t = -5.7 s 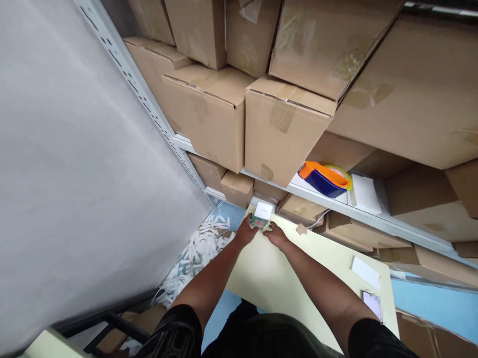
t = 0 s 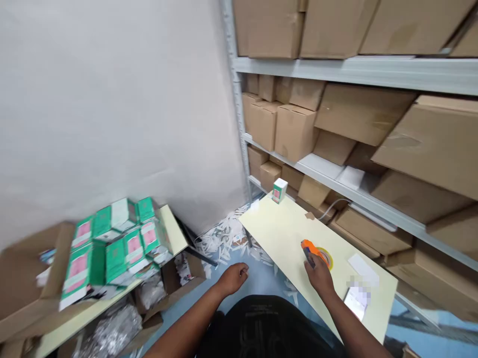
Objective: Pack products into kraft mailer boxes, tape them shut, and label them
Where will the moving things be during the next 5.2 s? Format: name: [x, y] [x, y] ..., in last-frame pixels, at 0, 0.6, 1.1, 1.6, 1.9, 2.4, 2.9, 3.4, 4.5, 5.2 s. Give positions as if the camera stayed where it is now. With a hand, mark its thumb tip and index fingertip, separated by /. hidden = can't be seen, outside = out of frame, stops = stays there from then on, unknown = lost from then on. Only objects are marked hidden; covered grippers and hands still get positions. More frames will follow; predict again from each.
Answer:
kraft mailer box: hidden outside outside outside outside outside outside outside [253, 207] [277, 215]
left hand: [247, 275]/[249, 274] [165, 323]/[172, 313] [65, 344]/[78, 330] outside outside outside outside outside [243, 192]/[249, 191] [270, 205]/[274, 199]
right hand: [307, 262]/[307, 255] [235, 261]/[240, 252] [166, 266]/[178, 253] [54, 274]/[67, 265] [9, 298]/[29, 286] outside outside [52, 270]/[68, 260] [280, 235]/[276, 228] [293, 229]/[297, 235]

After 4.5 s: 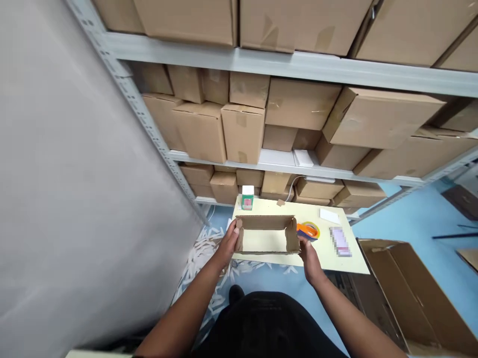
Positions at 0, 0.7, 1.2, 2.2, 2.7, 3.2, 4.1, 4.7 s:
orange and blue tape dispenser: [308, 232] [308, 232] [308, 232] [305, 230] [311, 220] [285, 229] [286, 234] [289, 238]
kraft mailer box: [267, 236] [279, 223] [280, 225] [282, 229] [280, 234] [279, 239] [290, 248] [293, 249]
left hand: [239, 227]/[239, 221] [262, 218]/[261, 209] [263, 231]/[262, 222] [269, 227]/[273, 226] [272, 234]/[275, 228] [268, 220]/[273, 223] [258, 223]/[259, 227] [272, 240]/[272, 245]
right hand: [306, 240]/[291, 237] [296, 225]/[299, 227] [302, 225]/[297, 226] [306, 235]/[306, 232] [318, 220]/[317, 222] [286, 222]/[294, 230] [282, 226]/[293, 233] [286, 230]/[297, 237]

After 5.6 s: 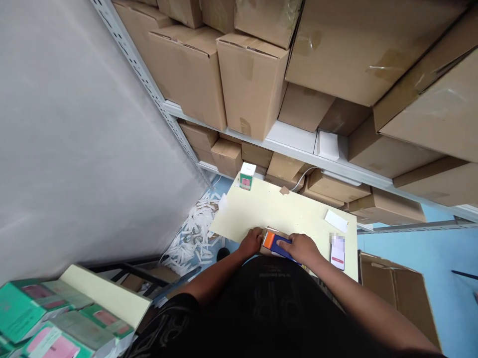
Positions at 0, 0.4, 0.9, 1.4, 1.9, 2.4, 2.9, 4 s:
orange and blue tape dispenser: [278, 245] [281, 246] [280, 245] [274, 224] [319, 243] [320, 242] [318, 255] [314, 235]
kraft mailer box: [276, 253] [279, 254] [281, 252] [273, 232] [277, 229] stops
left hand: [261, 237]/[261, 231] [264, 260]/[272, 227] [263, 260]/[275, 227] [255, 238]/[266, 210] [255, 237]/[266, 210] [257, 237]/[268, 210] [256, 237]/[267, 210] [262, 218]/[263, 214]
right hand: [279, 240]/[288, 245] [280, 241]/[289, 246] [279, 238]/[289, 244] [268, 221]/[280, 224] [316, 235]/[326, 245] [317, 236]/[327, 244] [312, 240]/[319, 250] [298, 227]/[295, 228]

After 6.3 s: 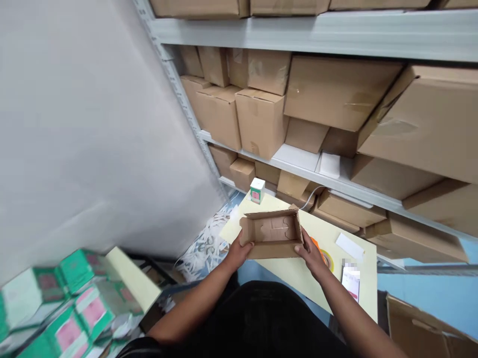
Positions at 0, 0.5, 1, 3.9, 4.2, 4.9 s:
kraft mailer box: [270, 233] [234, 258] [140, 309] outside outside outside
right hand: [296, 243]/[298, 226] [258, 254]/[258, 244] [153, 319]/[161, 304] outside outside outside

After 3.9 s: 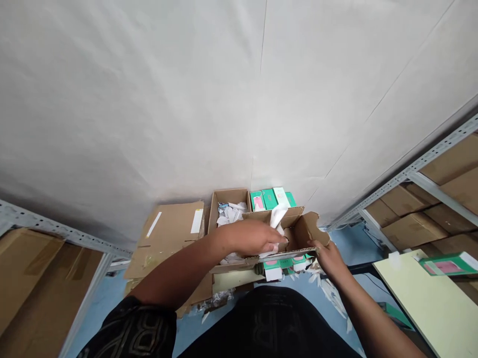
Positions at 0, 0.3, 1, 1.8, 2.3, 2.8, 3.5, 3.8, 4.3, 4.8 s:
green and white product box: [448, 266] [448, 266] [448, 266] [448, 266] [448, 266] [443, 250] [437, 243] [447, 262] [468, 278] [464, 290]
kraft mailer box: [288, 237] [289, 237] [361, 251] outside outside outside stops
crumpled white filler paper: [277, 223] [276, 230] [331, 252] [440, 315] [459, 300] [449, 300] stops
left hand: [278, 248]/[289, 247] [280, 243]/[274, 247] [331, 237]/[325, 216] [452, 293]/[453, 290] [460, 278]/[466, 277] [469, 254]/[463, 249] [466, 236]/[458, 228] [470, 251]/[464, 243] outside unknown
right hand: [310, 240]/[309, 243] [314, 244]/[312, 247] [393, 278]/[385, 277] outside unknown

